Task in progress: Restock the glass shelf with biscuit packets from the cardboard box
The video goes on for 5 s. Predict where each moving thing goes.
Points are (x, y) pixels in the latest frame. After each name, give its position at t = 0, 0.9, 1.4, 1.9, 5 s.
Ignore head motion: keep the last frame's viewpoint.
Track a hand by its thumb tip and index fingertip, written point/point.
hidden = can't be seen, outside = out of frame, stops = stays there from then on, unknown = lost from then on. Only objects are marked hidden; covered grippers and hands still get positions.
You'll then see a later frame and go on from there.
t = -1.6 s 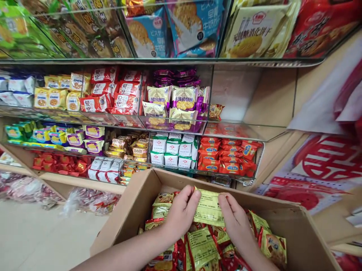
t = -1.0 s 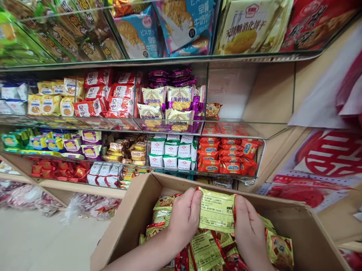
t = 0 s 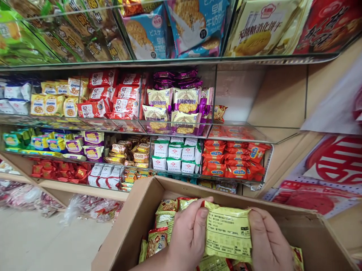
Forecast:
yellow and red biscuit packet: (228, 232) (238, 220) (222, 203) (263, 129) (221, 112)
left hand: (204, 212)/(214, 205) (237, 249)/(236, 201) (226, 235)/(196, 172) (182, 207)/(187, 179) (157, 190)/(160, 186)
right hand: (249, 214)/(241, 211) (256, 205)/(247, 204) (240, 202)/(224, 185) (268, 152)/(286, 117) (214, 120)/(222, 109)

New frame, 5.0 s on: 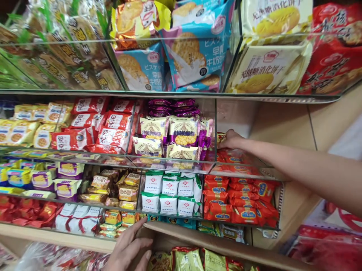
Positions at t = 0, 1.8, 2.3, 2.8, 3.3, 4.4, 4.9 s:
left hand: (149, 251)/(152, 243) outside unknown

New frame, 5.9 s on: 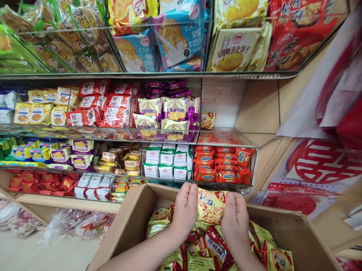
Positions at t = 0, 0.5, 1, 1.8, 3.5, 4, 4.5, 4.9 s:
yellow and red biscuit packet: (211, 207) (251, 155) (210, 120) stops
yellow and red biscuit packet: hidden hidden hidden hidden hidden hidden (208, 233) (219, 204)
left hand: (195, 184)/(195, 197) (182, 175)/(184, 178) (174, 180)/(172, 188) (174, 180)/(172, 188) (174, 181)/(172, 187) (174, 182)/(172, 188) (189, 185)/(193, 183) (215, 192)/(218, 193)
right hand: (230, 194)/(225, 200) (252, 165)/(266, 156) (207, 120)/(212, 115) (204, 123)/(212, 116) (216, 113)/(219, 109) unknown

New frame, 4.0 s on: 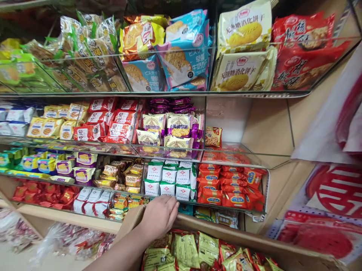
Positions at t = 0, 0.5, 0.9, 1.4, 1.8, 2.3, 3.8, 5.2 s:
yellow and red biscuit packet: hidden outside (227, 238) (227, 232) (236, 246) (222, 239) (231, 258) (219, 221)
left hand: (177, 204)/(174, 210) (193, 213)/(198, 210) (223, 226)/(227, 226) (205, 211)/(207, 217) (218, 236)/(213, 236) (207, 216)/(207, 222) (200, 224)/(204, 232) (206, 236)/(205, 195)

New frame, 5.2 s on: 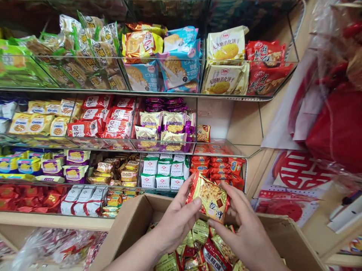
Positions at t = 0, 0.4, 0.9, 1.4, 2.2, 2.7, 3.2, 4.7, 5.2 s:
yellow and red biscuit packet: (209, 198) (210, 219) (229, 131) (207, 134) stops
yellow and red biscuit packet: hidden hidden hidden hidden hidden outside outside (213, 227) (207, 218)
left hand: (200, 202)/(198, 176) (203, 206)/(204, 199) (169, 192)/(171, 189) (165, 196)/(169, 198) (166, 201)/(171, 201) (168, 203)/(172, 202) (180, 216)/(188, 209) (198, 207)/(202, 221) (189, 201)/(193, 215)
right hand: (214, 217)/(219, 184) (219, 220)/(215, 183) (229, 135)/(236, 126) (203, 137)/(207, 135) (202, 129)/(210, 126) outside/(196, 261) outside (226, 212)/(219, 219) (232, 212)/(220, 214)

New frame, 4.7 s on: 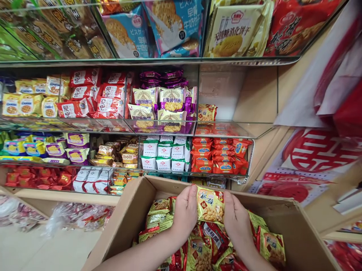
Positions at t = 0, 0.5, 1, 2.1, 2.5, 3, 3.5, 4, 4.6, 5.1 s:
yellow and red biscuit packet: (210, 205) (204, 197) (208, 207) (212, 106) (209, 115) (208, 129) (208, 129) (208, 129) (205, 129) (206, 115)
left hand: (196, 187)/(199, 200) (187, 182)/(190, 195) (194, 188)/(199, 199) (163, 169)/(167, 170) (163, 171)/(167, 171) stops
right hand: (224, 192)/(217, 199) (231, 193)/(219, 194) (221, 197)/(214, 200) (217, 102)/(221, 100) (207, 118)/(212, 109) (211, 102)/(219, 94) (197, 227)/(191, 204) (216, 116)/(214, 111) (210, 134)/(208, 127) (205, 115)/(211, 114)

